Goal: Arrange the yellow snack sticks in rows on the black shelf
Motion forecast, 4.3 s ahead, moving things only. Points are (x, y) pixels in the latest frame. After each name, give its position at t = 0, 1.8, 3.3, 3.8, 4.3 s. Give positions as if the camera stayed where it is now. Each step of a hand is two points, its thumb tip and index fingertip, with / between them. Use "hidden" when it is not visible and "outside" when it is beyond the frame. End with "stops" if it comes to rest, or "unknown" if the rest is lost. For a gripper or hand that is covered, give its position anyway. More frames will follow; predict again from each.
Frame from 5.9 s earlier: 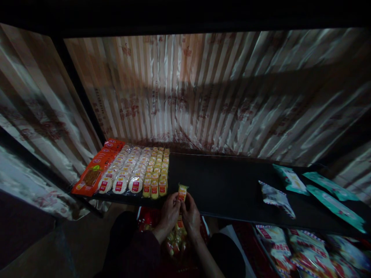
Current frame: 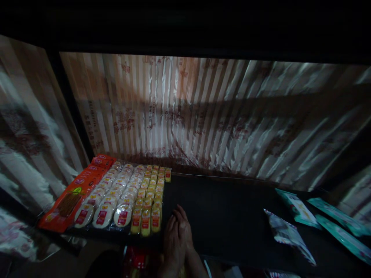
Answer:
left hand: (179, 228)/(182, 214) (166, 274)/(167, 266) outside outside outside

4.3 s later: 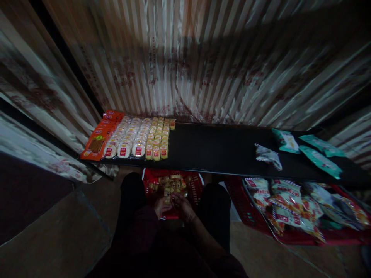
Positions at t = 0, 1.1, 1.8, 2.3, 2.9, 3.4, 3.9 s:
yellow snack stick packet: (168, 198) (168, 197) (176, 193) (180, 188) (184, 178) (184, 170) (185, 159)
left hand: (166, 197)/(168, 196) (167, 197)/(168, 193) (176, 193)/(177, 191) (179, 192)/(180, 189) (181, 184)/(183, 180) (179, 176)/(183, 172) (181, 166)/(184, 159)
right hand: (174, 197)/(174, 194) (174, 198)/(172, 197) (179, 194)/(176, 191) (181, 191)/(180, 188) (186, 185)/(187, 180) (184, 177)/(186, 171) (186, 167)/(187, 161)

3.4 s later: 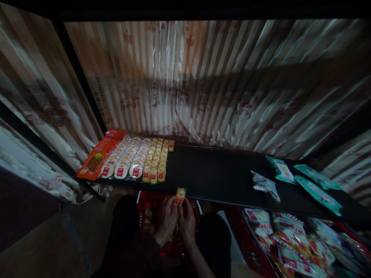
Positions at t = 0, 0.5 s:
yellow snack stick packet: (180, 196) (181, 184)
left hand: (175, 203)/(179, 198) (178, 192)/(180, 185)
right hand: (180, 204)/(182, 198) (182, 193)/(183, 186)

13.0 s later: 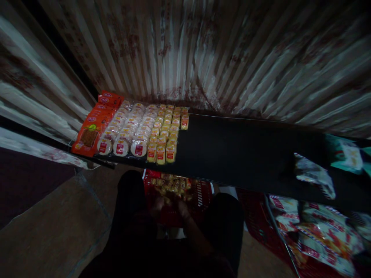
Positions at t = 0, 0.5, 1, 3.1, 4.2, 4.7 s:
yellow snack stick packet: hidden hidden (175, 206) (174, 208) (170, 204) (167, 205)

